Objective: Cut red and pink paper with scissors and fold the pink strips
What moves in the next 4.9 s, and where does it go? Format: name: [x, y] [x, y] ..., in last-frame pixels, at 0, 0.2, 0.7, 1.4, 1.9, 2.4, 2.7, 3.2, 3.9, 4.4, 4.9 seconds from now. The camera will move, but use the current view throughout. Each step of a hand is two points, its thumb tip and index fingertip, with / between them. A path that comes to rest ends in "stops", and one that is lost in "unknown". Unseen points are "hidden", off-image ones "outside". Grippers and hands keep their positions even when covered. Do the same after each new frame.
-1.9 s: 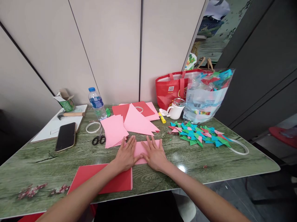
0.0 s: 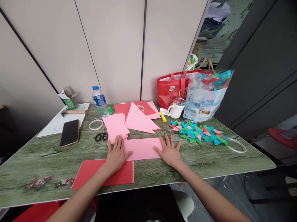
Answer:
pink paper sheet: [142, 149] [141, 149] [145, 146] [115, 125] [115, 125] [117, 124] [117, 123] [119, 122] [119, 121] [118, 121] [120, 119]
pink paper sheet: [139, 120] [139, 120] [139, 120] [139, 120] [140, 119] [143, 118] stops
left hand: [131, 151]/[124, 139] [128, 151]/[124, 140] [127, 151]/[125, 141] [122, 147]/[123, 141] [111, 143]/[118, 136] [114, 141]/[121, 136] [114, 140]/[122, 134] [114, 140]/[127, 134] [123, 137]/[129, 135] [119, 136]/[123, 132] [109, 135]/[116, 132]

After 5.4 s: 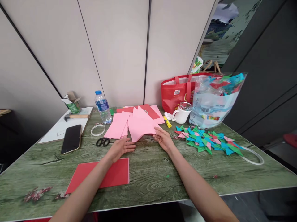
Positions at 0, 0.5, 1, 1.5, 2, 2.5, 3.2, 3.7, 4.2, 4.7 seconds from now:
pink paper sheet: [141, 128] [136, 132] [136, 128] [132, 137] [140, 131] [136, 140] [132, 133] [134, 132] [134, 132] [137, 138]
left hand: [128, 136]/[131, 139] [123, 137]/[122, 133] [127, 140]/[123, 136] [129, 144]/[125, 134] [128, 142]/[129, 133] [125, 140]/[125, 137] [121, 139]/[120, 136] [123, 141]/[122, 140] [125, 140]/[121, 127] [125, 138]/[124, 133]
right hand: [156, 131]/[155, 128] [153, 141]/[148, 130] [150, 138]/[150, 126] [143, 148]/[140, 133] [152, 132]/[150, 138] [150, 136]/[150, 142] [150, 143]/[148, 133] [152, 134]/[159, 140] [151, 135]/[154, 128] [150, 135]/[152, 130]

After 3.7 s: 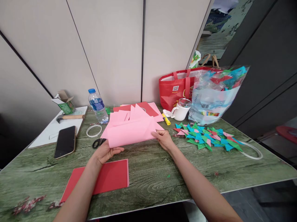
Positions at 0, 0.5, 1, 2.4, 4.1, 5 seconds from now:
pink paper sheet: [132, 133] [132, 133] [135, 138] [134, 142] stops
left hand: [120, 143]/[120, 141] [123, 142]/[118, 127] [123, 140]/[122, 134] [118, 136]/[115, 129] [119, 136]/[117, 132] [118, 136]/[117, 134]
right hand: [152, 134]/[159, 140] [151, 135]/[153, 127] [149, 135]/[151, 129] stops

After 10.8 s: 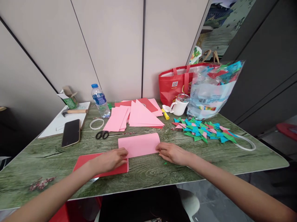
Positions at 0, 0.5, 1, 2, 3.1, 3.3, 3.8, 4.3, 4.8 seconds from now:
left hand: [127, 160]/[125, 164] [133, 154]/[137, 152] [133, 155]/[146, 150] [133, 150]/[136, 148] [130, 149]/[135, 142] [133, 148]/[135, 141] [132, 148]/[131, 140] [132, 148]/[122, 139] [127, 143]/[121, 141]
right hand: [160, 155]/[159, 157] [161, 159]/[153, 154] [161, 157]/[155, 156] [141, 143]/[134, 142] [145, 143]/[145, 135] [152, 141]/[154, 133] [153, 141]/[154, 133] [153, 141]/[154, 133] [152, 142]/[150, 135]

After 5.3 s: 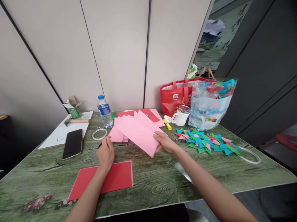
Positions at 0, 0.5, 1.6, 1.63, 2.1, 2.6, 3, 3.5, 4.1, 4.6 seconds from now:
pink paper sheet: [140, 134] [125, 120] stops
pink paper sheet: [147, 120] [146, 125] [136, 135] [135, 136] [130, 145] [136, 149] [137, 147] [132, 134] [137, 139] [135, 141]
left hand: [108, 139]/[111, 137] [114, 141]/[111, 136] [112, 136]/[117, 131] [111, 137]/[116, 130] [115, 138]/[110, 128] [123, 145]/[120, 132] [125, 150]/[126, 144] [120, 146]/[121, 140] [119, 141]/[123, 134] [126, 150]/[121, 134]
right hand: [153, 135]/[151, 136] [154, 133]/[154, 126] [156, 139]/[153, 130] [155, 140]/[152, 131] [152, 151]/[145, 142] unknown

